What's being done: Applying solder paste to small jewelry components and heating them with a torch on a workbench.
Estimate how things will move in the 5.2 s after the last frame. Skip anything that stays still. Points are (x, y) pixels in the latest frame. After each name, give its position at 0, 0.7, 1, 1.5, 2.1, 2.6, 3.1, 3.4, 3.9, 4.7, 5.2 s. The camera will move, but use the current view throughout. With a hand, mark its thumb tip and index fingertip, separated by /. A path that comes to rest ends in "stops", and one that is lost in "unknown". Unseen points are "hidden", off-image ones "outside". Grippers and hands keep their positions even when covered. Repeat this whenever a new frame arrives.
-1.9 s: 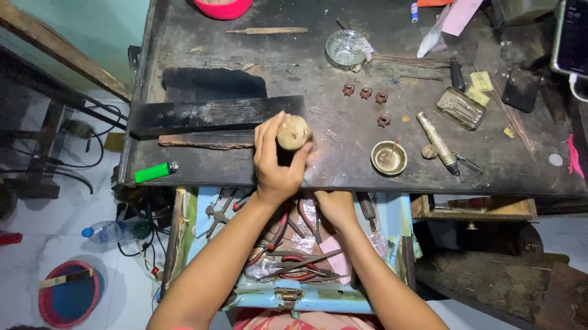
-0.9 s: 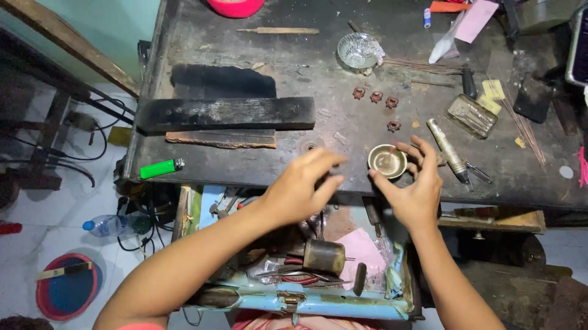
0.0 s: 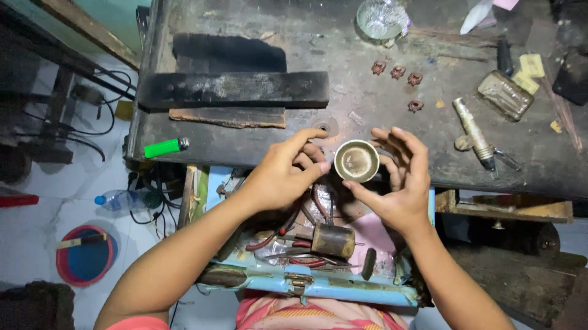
small brass bowl: (356, 161) (329, 148) outside outside outside outside outside outside outside (247, 90) (297, 150)
left hand: (323, 168)/(326, 140) (325, 169)/(329, 119) (259, 27)/outside outside outside outside outside outside (217, 20)/outside (251, 115)/(234, 61) (299, 173)/(286, 122)
right hand: (345, 185)/(395, 132) (340, 184)/(381, 136) (360, 169)/(376, 157) (348, 158)/(364, 150) (348, 156)/(363, 150) (349, 158)/(362, 152) (349, 158)/(363, 153) (349, 158)/(362, 152) (352, 169)/(361, 159) (339, 175)/(338, 144) (352, 172)/(340, 134)

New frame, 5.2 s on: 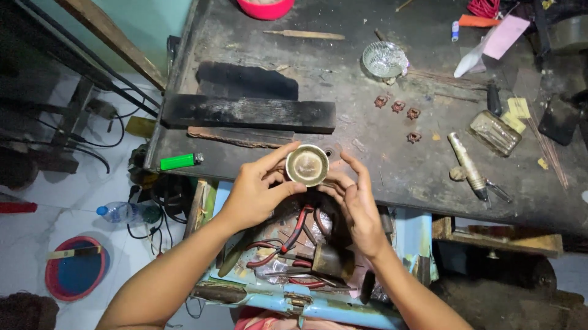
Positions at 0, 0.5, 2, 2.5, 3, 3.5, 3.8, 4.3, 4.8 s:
small brass bowl: (307, 165) (295, 167) (301, 170) (301, 170) (301, 170) (301, 170) (301, 170) (299, 169) (301, 173)
red-handled metal tool: (265, 260) (265, 260) (265, 260) (274, 250) (297, 217) (290, 189) (282, 190) (278, 168) (285, 173)
left hand: (307, 187)/(298, 140) (296, 186)/(284, 151) (289, 224)/(292, 219) (263, 263)/(265, 252) (283, 216)/(291, 216) (279, 187)/(286, 184) (273, 188)/(275, 188) (275, 169)/(277, 166) (283, 169)/(286, 169)
right hand: (356, 187)/(346, 154) (360, 245)/(359, 228) (348, 230)/(349, 225) (360, 231)/(346, 228) (312, 244)/(308, 227) (306, 197)/(310, 219) (318, 184)/(318, 207) (295, 187)/(309, 153) (299, 192)/(310, 158)

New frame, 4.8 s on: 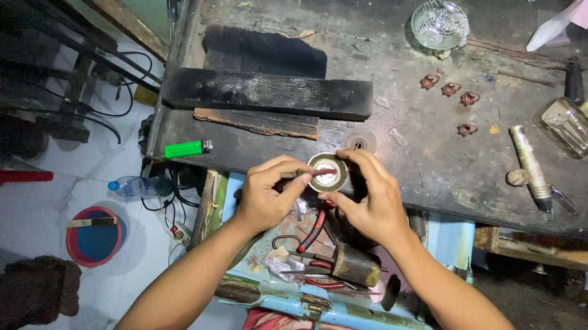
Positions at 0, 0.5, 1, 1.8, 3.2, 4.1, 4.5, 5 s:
red-handled metal tool: (308, 173) (307, 181) (303, 175) (304, 186) (303, 184) (300, 175) (301, 191) (296, 183)
left hand: (305, 171)/(310, 171) (308, 174)/(314, 174) (305, 177)/(314, 175) (300, 180)/(312, 178) (304, 184)/(316, 181) (305, 179)/(319, 176) (302, 182)/(316, 179) (299, 180)/(313, 180)

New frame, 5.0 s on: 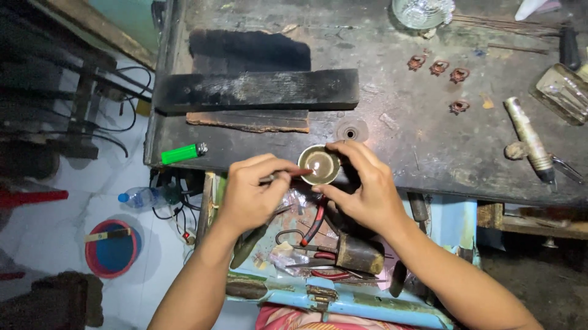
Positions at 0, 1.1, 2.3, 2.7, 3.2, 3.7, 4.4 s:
red-handled metal tool: (287, 174) (294, 177) (302, 173) (289, 167) (286, 168) (292, 170) (294, 174)

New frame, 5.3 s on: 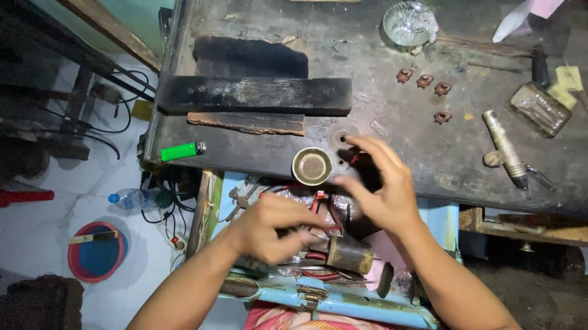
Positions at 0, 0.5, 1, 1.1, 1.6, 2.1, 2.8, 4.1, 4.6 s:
red-handled metal tool: (312, 229) (339, 255) (305, 252) stops
thin red-tipped applicator stick: (355, 158) (355, 166) (327, 200) (327, 201) (334, 192) (326, 194) hidden hidden hidden
left hand: (309, 228)/(322, 221) (342, 245)/(344, 231) (329, 210)/(324, 198) (327, 207)/(325, 199) (312, 199)/(317, 201) (309, 197)/(312, 197) (285, 169)/(293, 154) (315, 183)/(296, 143) (322, 187)/(299, 148)
right hand: (334, 179)/(348, 140) (353, 178)/(362, 144) (335, 198)/(347, 160) (334, 199)/(345, 162) (355, 180)/(359, 164) (341, 190)/(339, 191) (425, 146)/(430, 134) (429, 143)/(431, 136) (425, 143)/(426, 138)

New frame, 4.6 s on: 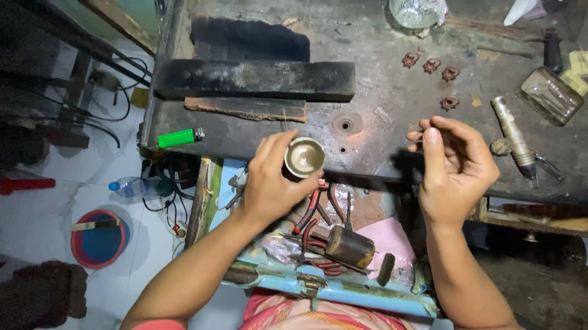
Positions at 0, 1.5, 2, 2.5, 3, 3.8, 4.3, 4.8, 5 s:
thin red-tipped applicator stick: hidden (280, 115) (287, 126) hidden hidden (283, 123) (275, 130) (265, 126) (268, 127)
left hand: (323, 174)/(300, 133) (323, 167)/(300, 130) (323, 167)/(300, 129) (324, 167)/(302, 130) (324, 167)/(303, 128) (302, 161)/(294, 134) (265, 137)/(269, 122) (257, 130)/(265, 125) (261, 131)/(269, 127)
right hand: (431, 128)/(433, 123) (425, 126)/(426, 120) (425, 127)/(426, 121) (420, 130)/(427, 133) (447, 143)/(446, 162) (460, 143)/(450, 162) (425, 171)/(429, 159) (401, 215)/(404, 218) (411, 244)/(415, 246)

